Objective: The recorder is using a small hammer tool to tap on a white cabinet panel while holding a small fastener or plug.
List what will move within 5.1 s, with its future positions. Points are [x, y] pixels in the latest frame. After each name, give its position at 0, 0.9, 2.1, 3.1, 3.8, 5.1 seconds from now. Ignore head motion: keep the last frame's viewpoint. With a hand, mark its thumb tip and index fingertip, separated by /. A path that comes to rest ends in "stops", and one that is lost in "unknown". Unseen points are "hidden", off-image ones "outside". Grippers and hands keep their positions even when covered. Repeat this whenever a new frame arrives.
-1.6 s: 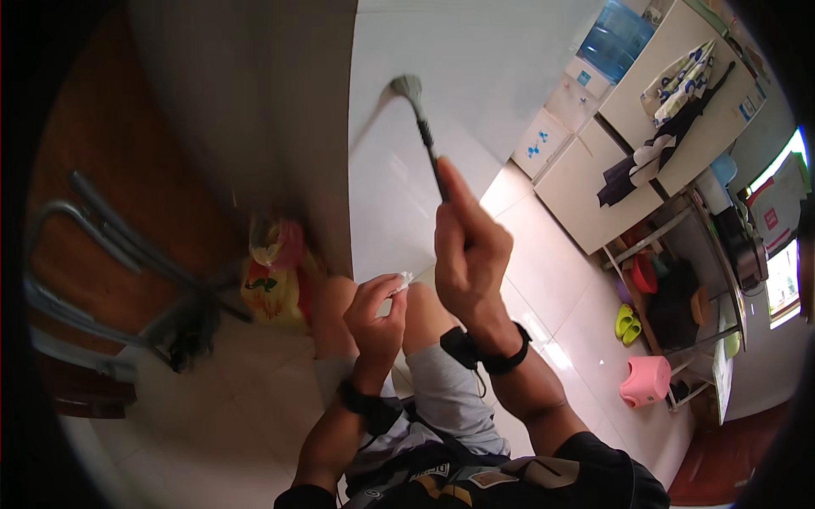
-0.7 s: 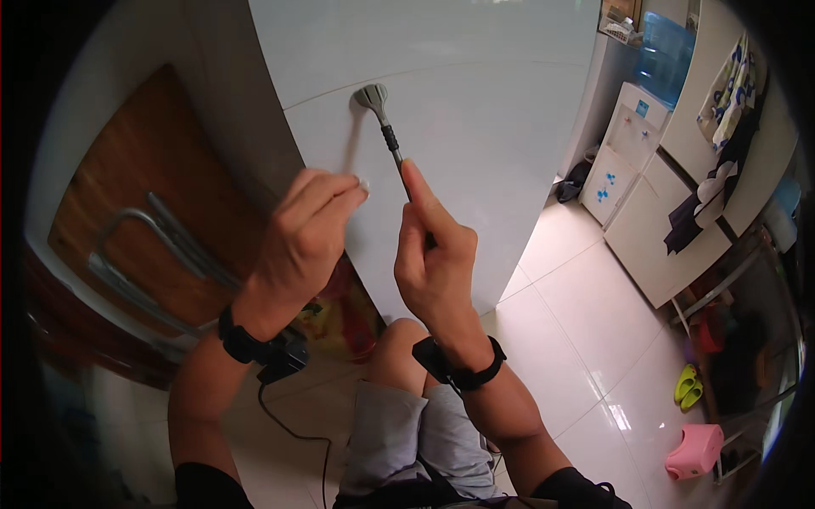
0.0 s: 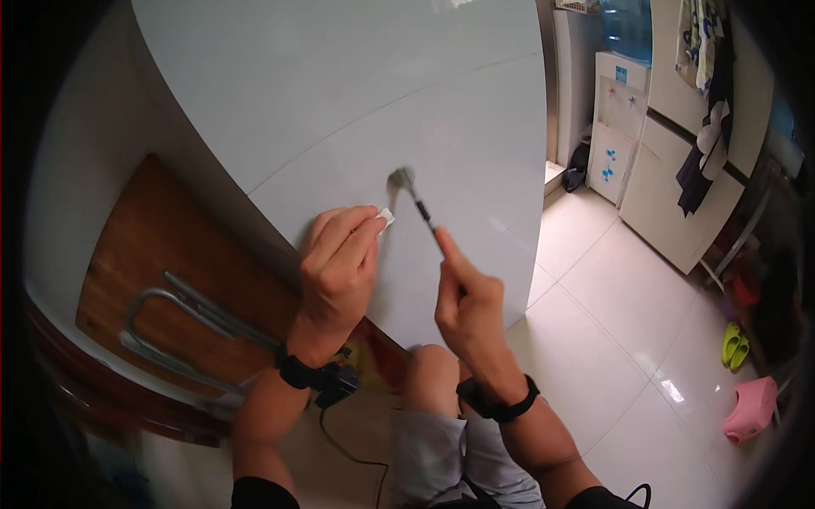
small metal scraper tool with black handle: [423, 210] [452, 225] [422, 249] [448, 290] [426, 223] [427, 236]
small crumpled white tissue: [385, 218] [403, 289] [398, 294] [392, 156] hidden [400, 294]
left hand: [367, 229]/[382, 216] [391, 300]/[400, 293] [385, 308]/[394, 301] [386, 176]/[391, 166] [391, 342]/[393, 337] [392, 307]/[395, 303]
right hand: [450, 260]/[444, 218] [460, 292]/[459, 252] [445, 305]/[437, 268] [462, 334]/[462, 306] [448, 290]/[442, 251] [448, 294]/[440, 256]

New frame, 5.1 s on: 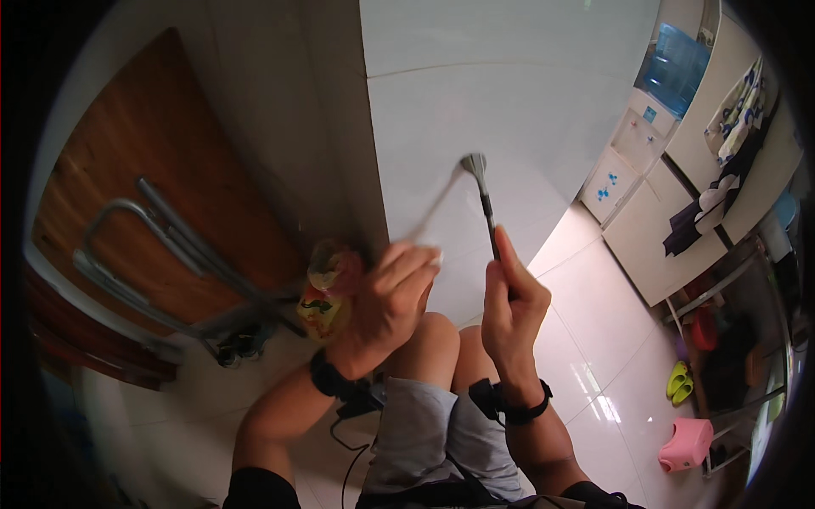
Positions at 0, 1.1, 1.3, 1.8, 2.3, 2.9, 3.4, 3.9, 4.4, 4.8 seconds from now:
small metal scraper tool with black handle: [486, 205] [472, 185] [508, 150] [519, 136] [534, 140] [489, 235] [461, 278] [455, 285] [467, 283] [466, 278]
small crumpled white tissue: [437, 258] [434, 103] [456, 160] [462, 338] [445, 344] [451, 356] [440, 353] [423, 351] [420, 271] [434, 329]
left hand: [422, 270]/[431, 266] [411, 135]/[422, 125] [440, 195]/[451, 184] [458, 347]/[459, 344] [442, 354]/[440, 349] [447, 364]/[447, 359] [440, 363]/[439, 359] [420, 361]/[418, 356] [416, 283]/[417, 283] [421, 311]/[425, 308]
right hand: [493, 269]/[496, 229] [488, 247]/[489, 202] [515, 224]/[518, 179] [527, 219]/[531, 175] [540, 218]/[545, 180] [502, 280]/[503, 249] [479, 312]/[478, 284] [469, 320]/[464, 292] [478, 325]/[478, 297] [477, 319]/[479, 289]

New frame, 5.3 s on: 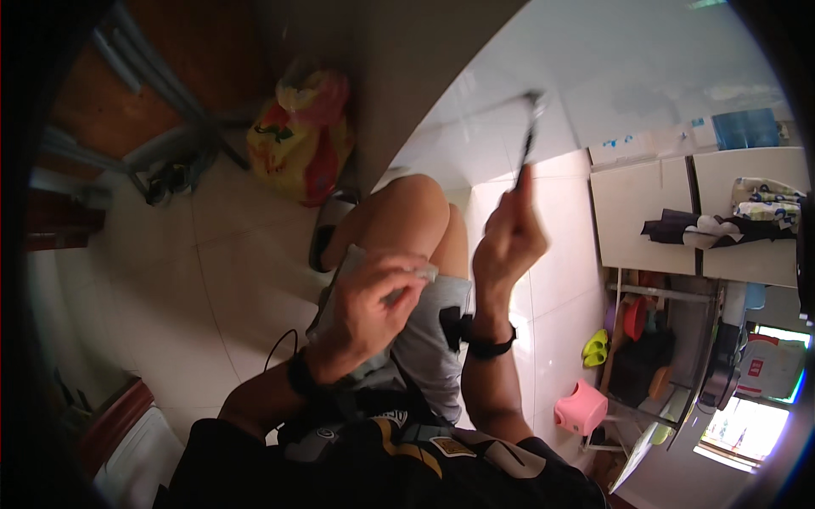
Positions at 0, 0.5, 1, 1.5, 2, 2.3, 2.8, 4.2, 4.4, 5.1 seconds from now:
small metal scraper tool with black handle: [527, 140] [580, 130] [565, 155] [539, 154] [518, 154] [565, 154] [542, 128] [560, 134] [570, 131] [574, 133]
small crumpled white tissue: [427, 272] [449, 298] [421, 267] [390, 238] [393, 248] [397, 217] [599, 95] hidden hidden hidden
left hand: [416, 281]/[418, 279] [439, 302]/[444, 300] [406, 275]/[406, 273] [384, 253]/[384, 247] [384, 260]/[383, 255] [388, 231]/[388, 224] [573, 90]/[593, 98] [581, 111]/[574, 115] [629, 104]/[625, 107] [644, 106]/[640, 105]
right hand: [509, 194]/[527, 163] [554, 184]/[570, 156] [549, 183]/[561, 155] [539, 187]/[548, 159] [509, 195]/[517, 172] [556, 167]/[570, 140] [520, 178]/[533, 152] [543, 165]/[549, 147] [549, 160]/[554, 141] [550, 157]/[550, 140]

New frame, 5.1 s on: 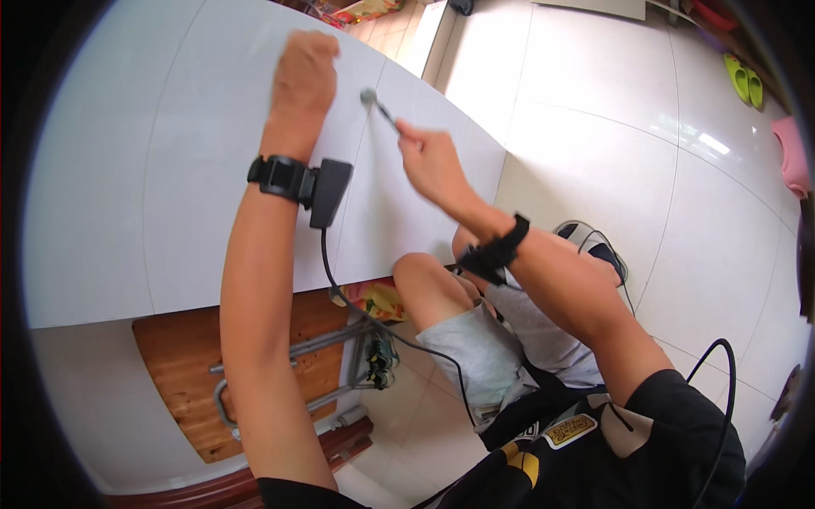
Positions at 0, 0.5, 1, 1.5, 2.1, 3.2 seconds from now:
small metal scraper tool with black handle: [385, 112] [385, 130] [409, 86] [382, 99] [343, 151] [422, 220]
left hand: [325, 51]/[329, 50] [360, 57]/[361, 56] [374, 59]/[376, 59] [300, 66]/[310, 64] [296, 94]/[301, 92] [446, 263]/[430, 246]
right hand: [405, 145]/[397, 133] [403, 155]/[396, 139] [424, 118]/[415, 111] [405, 124]/[396, 110] [377, 177]/[363, 163] [439, 254]/[439, 262]

